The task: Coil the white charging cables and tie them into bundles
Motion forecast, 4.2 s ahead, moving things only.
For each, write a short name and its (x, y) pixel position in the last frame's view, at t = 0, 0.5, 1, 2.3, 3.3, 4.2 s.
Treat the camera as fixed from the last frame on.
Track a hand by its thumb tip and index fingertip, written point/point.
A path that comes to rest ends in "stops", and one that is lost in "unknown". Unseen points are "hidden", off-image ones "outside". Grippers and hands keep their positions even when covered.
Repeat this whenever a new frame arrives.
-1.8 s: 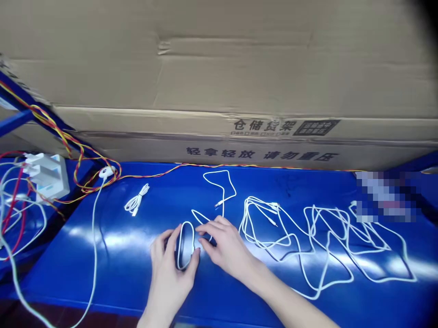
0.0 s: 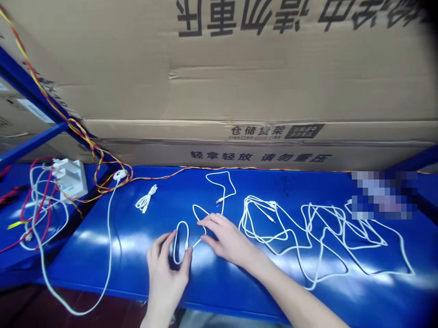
white charging cable: (190, 235) (189, 234) (191, 230) stops

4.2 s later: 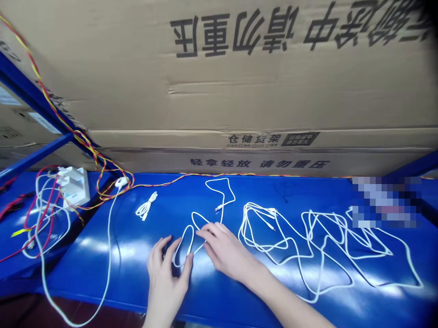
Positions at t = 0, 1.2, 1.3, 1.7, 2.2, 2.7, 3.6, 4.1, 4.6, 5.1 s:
white charging cable: (192, 237) (194, 236) (194, 236) (195, 235) (194, 236) (195, 234) (197, 239) (195, 242) (194, 242) (200, 252)
left hand: (188, 254)/(181, 240) (188, 254)/(182, 239) (188, 254)/(182, 239) (189, 254)/(183, 239) (189, 253)/(183, 239) (189, 253)/(183, 239) (190, 257)/(188, 246) (190, 257)/(189, 240) (190, 259)/(196, 253) (188, 262)/(200, 259)
right hand: (206, 244)/(194, 236) (207, 244)/(196, 237) (206, 245)/(196, 237) (207, 244)/(196, 238) (207, 245)/(196, 238) (207, 245)/(196, 237) (206, 240)/(198, 233) (206, 244)/(199, 246) (201, 247)/(194, 239) (204, 238)/(199, 226)

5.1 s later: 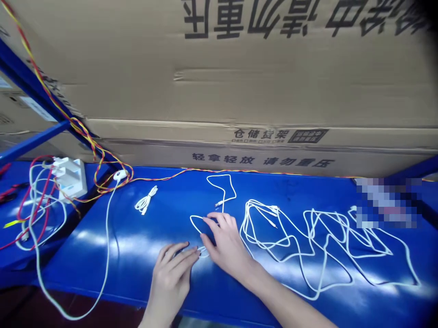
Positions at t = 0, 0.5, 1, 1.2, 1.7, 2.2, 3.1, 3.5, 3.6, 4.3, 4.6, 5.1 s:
left hand: (188, 258)/(201, 254) (191, 256)/(194, 240) (189, 255)/(195, 242) (190, 256)/(194, 243) (190, 256)/(193, 243) (191, 256)/(193, 242) (193, 257)/(198, 244) (195, 257)/(198, 241) (195, 257)/(198, 242) (194, 257)/(199, 243) (194, 256)/(199, 243) (194, 255)/(200, 249)
right hand: (205, 234)/(200, 222) (204, 243)/(190, 228) (196, 258)/(193, 245) (195, 260)/(193, 247) (196, 258)/(190, 247) (196, 259)/(190, 246) (199, 259)/(197, 249) (200, 260)/(193, 244) (200, 259)/(193, 244) (198, 260)/(195, 244) (198, 259)/(194, 246) (225, 211)/(220, 205)

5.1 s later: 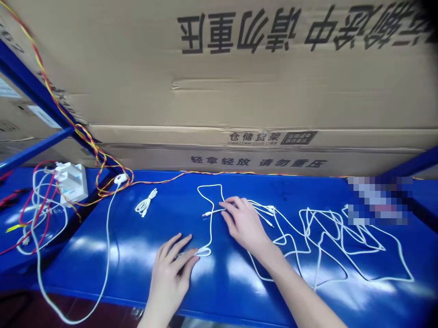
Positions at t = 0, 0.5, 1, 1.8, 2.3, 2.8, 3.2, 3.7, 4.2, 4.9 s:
white charging cable: (206, 247) (199, 251) (191, 251) (198, 251) (198, 250) (189, 249) (187, 251) (187, 251) (188, 249) (190, 243)
left hand: (193, 256)/(199, 250) (192, 257)/(199, 253) (191, 258)/(198, 253) (193, 258)/(199, 252) (193, 258)/(199, 250) (186, 254)/(180, 237) (173, 252)/(173, 242) (174, 252)/(177, 238) (178, 229)/(173, 227) (173, 240)/(178, 231)
right hand: (223, 212)/(218, 205) (204, 241)/(195, 233) (198, 254)/(187, 241) (199, 265)/(198, 246) (200, 264)/(196, 246) (202, 255)/(196, 247) (204, 252)/(201, 258) (204, 251)/(201, 258) (204, 251)/(200, 257) (205, 242)/(203, 247)

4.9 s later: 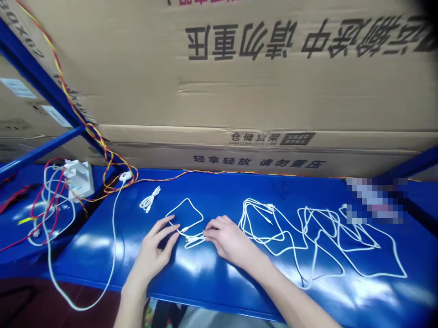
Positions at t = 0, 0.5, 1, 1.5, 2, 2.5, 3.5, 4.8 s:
white charging cable: (192, 237) (194, 234) (195, 237) (195, 238) (196, 239) (198, 239) (194, 244) (203, 235)
left hand: (176, 234)/(182, 226) (186, 241)/(187, 220) (191, 253)/(190, 229) (190, 250)/(190, 236) (187, 245)/(187, 243) (188, 244)/(189, 241) (191, 258)/(194, 251) (190, 246)/(200, 235)
right hand: (207, 236)/(205, 242) (208, 236)/(205, 240) (208, 239)/(204, 242) (207, 240)/(204, 244) (203, 246)/(202, 239) (217, 215)/(216, 212) (200, 243)/(193, 230) (223, 223)/(231, 220)

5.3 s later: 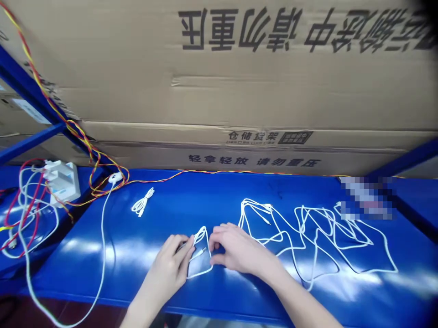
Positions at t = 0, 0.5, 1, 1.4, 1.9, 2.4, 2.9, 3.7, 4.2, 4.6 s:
white charging cable: (200, 241) (200, 247) (190, 246) (197, 244) (191, 243) (191, 240) (191, 241) (194, 245) (200, 245) (190, 231)
left hand: (191, 252)/(201, 237) (188, 252)/(197, 241) (169, 236)/(170, 236) (191, 237)/(199, 229) (181, 255)/(179, 252) (189, 254)/(187, 237) (187, 253)/(187, 234) (195, 256)/(196, 235) (193, 255)/(196, 247) (182, 245)/(184, 240)
right hand: (211, 263)/(213, 253) (203, 262)/(196, 240) (204, 246)/(199, 246) (205, 246)/(201, 248) (205, 245)/(200, 245) (203, 248)/(199, 245) (200, 247)/(194, 240) (202, 247)/(198, 249) (209, 234)/(207, 239) (209, 242)/(203, 237)

